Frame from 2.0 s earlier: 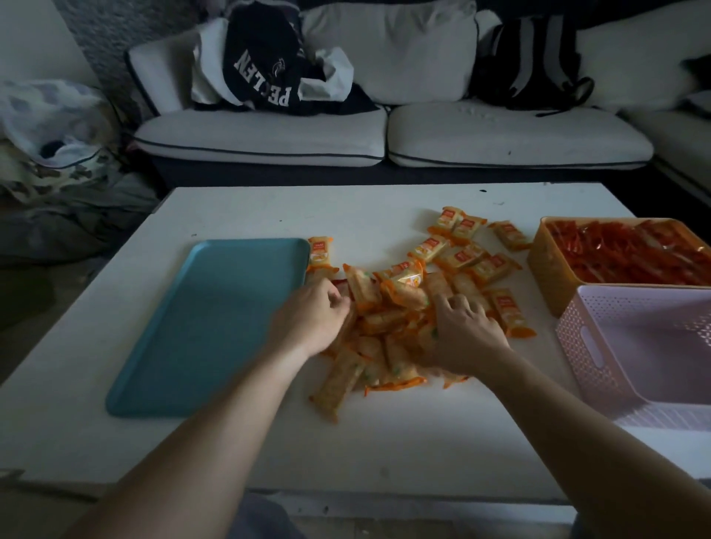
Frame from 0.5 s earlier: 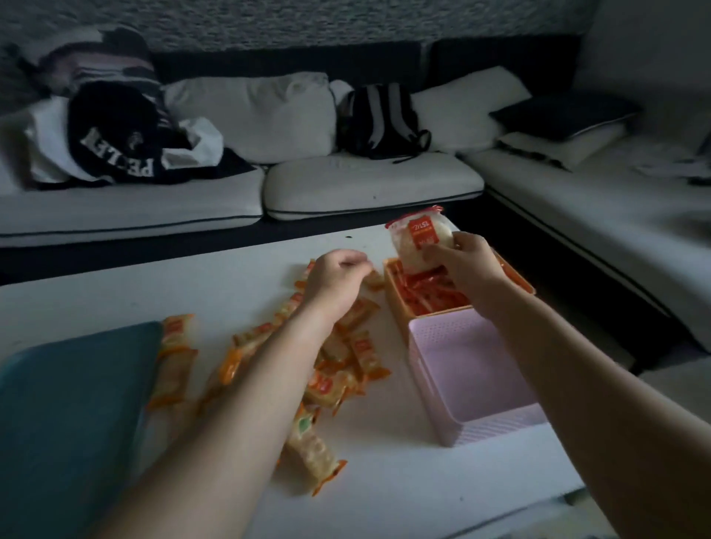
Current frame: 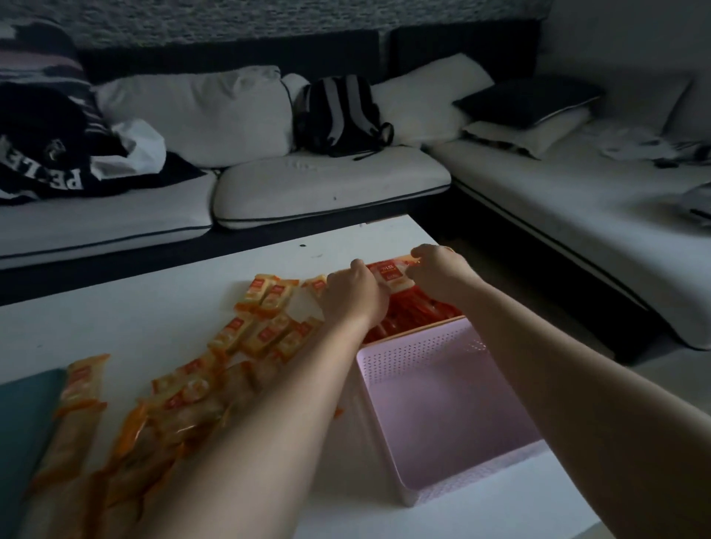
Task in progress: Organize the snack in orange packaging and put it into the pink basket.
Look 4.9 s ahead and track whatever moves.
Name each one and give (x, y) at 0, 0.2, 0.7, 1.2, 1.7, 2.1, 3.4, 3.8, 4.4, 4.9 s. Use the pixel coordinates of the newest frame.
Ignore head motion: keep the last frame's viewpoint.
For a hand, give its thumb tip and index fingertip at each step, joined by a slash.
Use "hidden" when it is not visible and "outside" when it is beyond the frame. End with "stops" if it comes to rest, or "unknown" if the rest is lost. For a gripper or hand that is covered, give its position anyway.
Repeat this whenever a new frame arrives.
red and white snack packet: (391, 275) (385, 267) (493, 231) (465, 236) (450, 247) (445, 248) (449, 274) (437, 272) hidden hidden
bunch of orange snack packets: (144, 483) (144, 483) (144, 483) (144, 483) (144, 483) (144, 483) (144, 483) (144, 483) (144, 483) (168, 508)
left hand: (377, 275)/(363, 275) (389, 264)/(378, 254) (431, 266)/(450, 253) (425, 272)/(439, 261) (438, 258)/(428, 275) (431, 265)/(434, 261) (439, 270)/(443, 273) (430, 264)/(432, 257) (123, 502)/(141, 461) (194, 502)/(218, 452)
right hand: (410, 266)/(409, 256) (383, 253)/(401, 277) (500, 215)/(494, 217) (472, 238)/(481, 231) (459, 235)/(467, 244) (452, 246)/(447, 232) (445, 274)/(446, 281) (435, 282)/(440, 278) (219, 459)/(241, 414) (205, 485)/(231, 430)

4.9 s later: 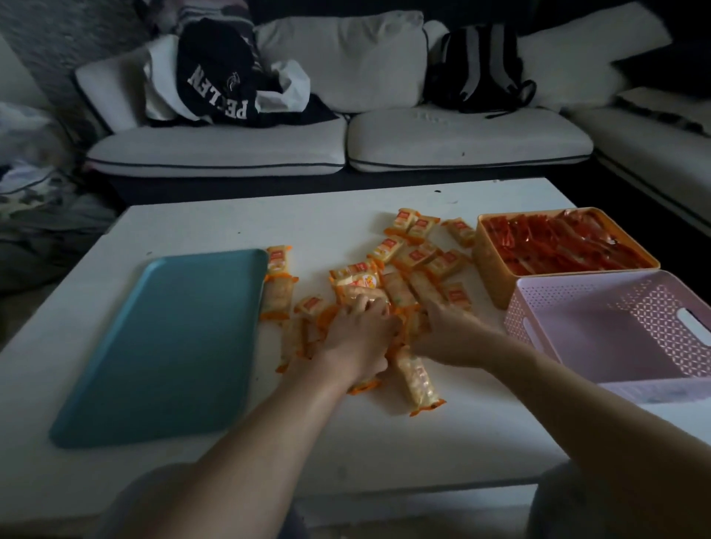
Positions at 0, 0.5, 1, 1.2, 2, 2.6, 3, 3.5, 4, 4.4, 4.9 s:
bunch of orange snack packets: (361, 350) (343, 363) (324, 369) (321, 360) (315, 380) (398, 320) (633, 294) (607, 355) (581, 364) (558, 358) (549, 357)
left hand: (377, 352)/(393, 325) (316, 330)/(294, 333) (310, 396)/(268, 347) (270, 336)/(238, 320) (301, 363)/(288, 358) (390, 294)/(380, 288) (652, 234)/(581, 251) (525, 346)/(533, 326) (494, 323)/(503, 297) (496, 318)/(498, 300) (484, 324)/(489, 308)
right hand: (405, 335)/(413, 309) (380, 353)/(395, 348) (340, 371)/(367, 342) (352, 359)/(369, 349) (319, 361)/(343, 353) (400, 303)/(406, 306) (656, 239)/(620, 254) (590, 321)/(595, 317) (540, 304)/(561, 316) (532, 309)/(519, 312) (558, 322)/(560, 296)

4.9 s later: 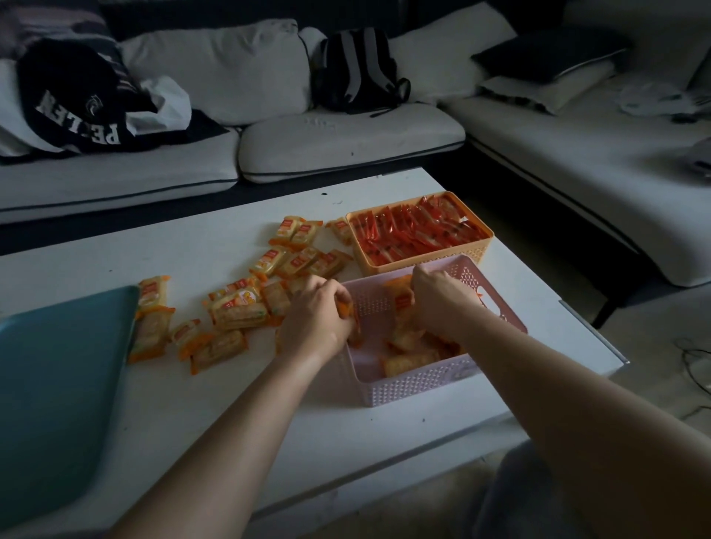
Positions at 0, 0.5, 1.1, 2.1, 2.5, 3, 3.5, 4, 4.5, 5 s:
bunch of orange snack packets: (409, 337) (403, 334) (396, 333) (389, 327) (381, 327) (380, 326) (373, 325) (360, 325) stops
left hand: (347, 319)/(348, 302) (356, 319)/(345, 299) (363, 321)/(358, 292) (368, 315)/(371, 283) (356, 311)/(367, 280) (358, 310)/(371, 288) (359, 314)/(364, 290) (363, 350)/(370, 298) (368, 342)/(372, 294) (364, 347)/(370, 294)
right hand: (416, 302)/(416, 278) (381, 304)/(396, 306) (388, 296)/(399, 275) (384, 310)/(375, 301) (367, 305)/(363, 318) (402, 347)/(405, 339) (372, 337)/(384, 345) (364, 330)/(358, 332) (419, 285)/(419, 271) (397, 317)/(413, 311)

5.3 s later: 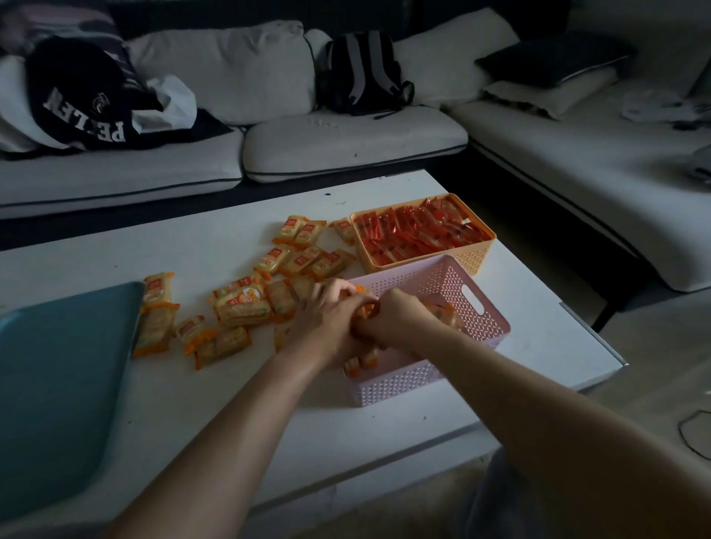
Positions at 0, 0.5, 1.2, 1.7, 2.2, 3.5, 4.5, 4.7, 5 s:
left hand: (378, 344)/(378, 294) (370, 337)/(375, 297) (382, 333)/(372, 294) (377, 327)/(375, 299) (371, 340)/(378, 291) (349, 328)/(357, 304) (361, 359)/(356, 297) (355, 348)/(347, 294) (281, 324)/(275, 292)
right hand: (360, 324)/(373, 327) (401, 343)/(422, 314) (372, 310)/(378, 323) (422, 343)/(425, 326) (414, 327)/(401, 312) (382, 339)/(382, 338) (377, 331)/(372, 308) (380, 344)/(375, 310) (353, 292)/(347, 276)

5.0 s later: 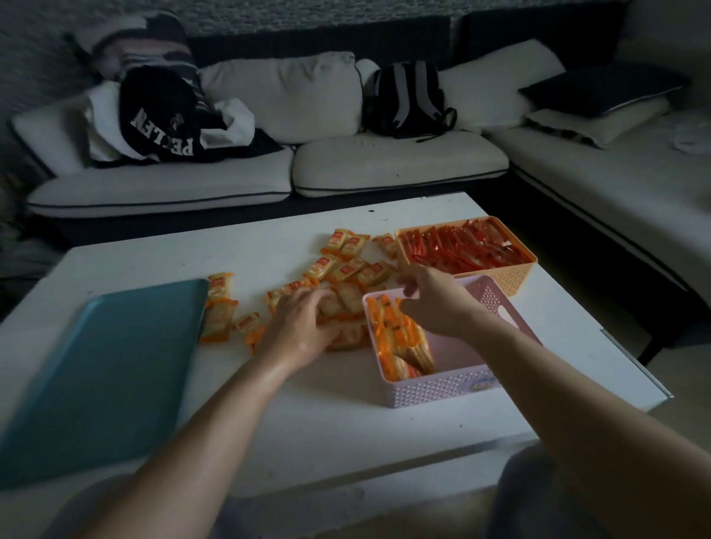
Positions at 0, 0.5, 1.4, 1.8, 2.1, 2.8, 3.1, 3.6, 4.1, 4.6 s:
bunch of orange snack packets: (278, 312) (281, 322) (280, 324) (245, 347) (263, 347) (262, 361) (314, 295) (475, 336) (447, 338) (439, 339)
left hand: (335, 325)/(331, 296) (236, 346)/(265, 316) (275, 354)/(264, 332) (234, 369)/(211, 366) (233, 400)/(223, 369) (256, 374)/(258, 370) (316, 310)/(316, 296) (485, 285)/(452, 288) (411, 306)/(423, 308) (405, 322)/(424, 310)
right hand: (403, 300)/(398, 286) (323, 338)/(330, 306) (290, 318)/(294, 299) (289, 306)/(290, 294) (294, 328)/(286, 309) (252, 355)/(265, 348) (302, 294)/(313, 287) (482, 276)/(490, 276) (448, 342)/(436, 320) (451, 332)/(432, 326)

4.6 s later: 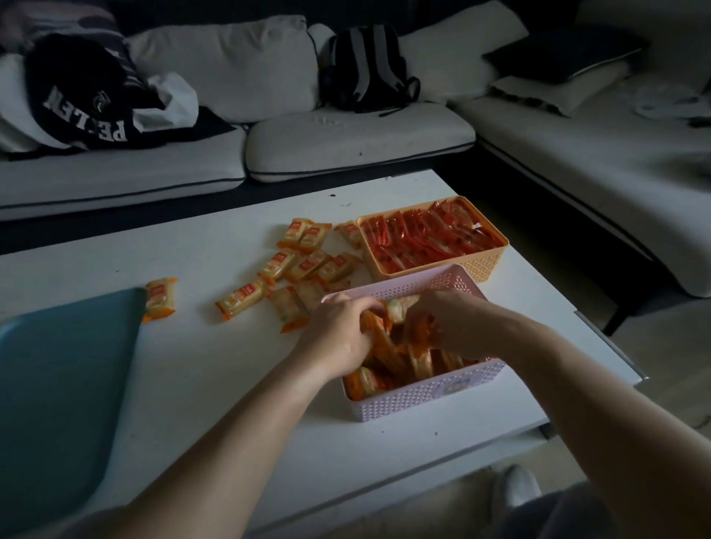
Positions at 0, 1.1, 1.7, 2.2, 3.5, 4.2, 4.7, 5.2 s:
bunch of orange snack packets: (405, 345) (413, 347) (414, 348) (413, 350) (427, 354) (428, 327) (431, 312) (414, 324)
left hand: (367, 327)/(388, 311) (388, 359)/(393, 303) (418, 346)/(413, 348) (413, 362)/(405, 330) (379, 324)/(403, 325) (375, 311)/(391, 304) (399, 276)/(393, 262) (378, 293)/(389, 286)
right hand: (418, 334)/(398, 328) (398, 319)/(409, 291) (417, 357)/(416, 365) (412, 341)/(410, 315) (437, 336)/(429, 323) (421, 285)/(410, 283) (411, 260)/(412, 247) (383, 290)/(395, 306)

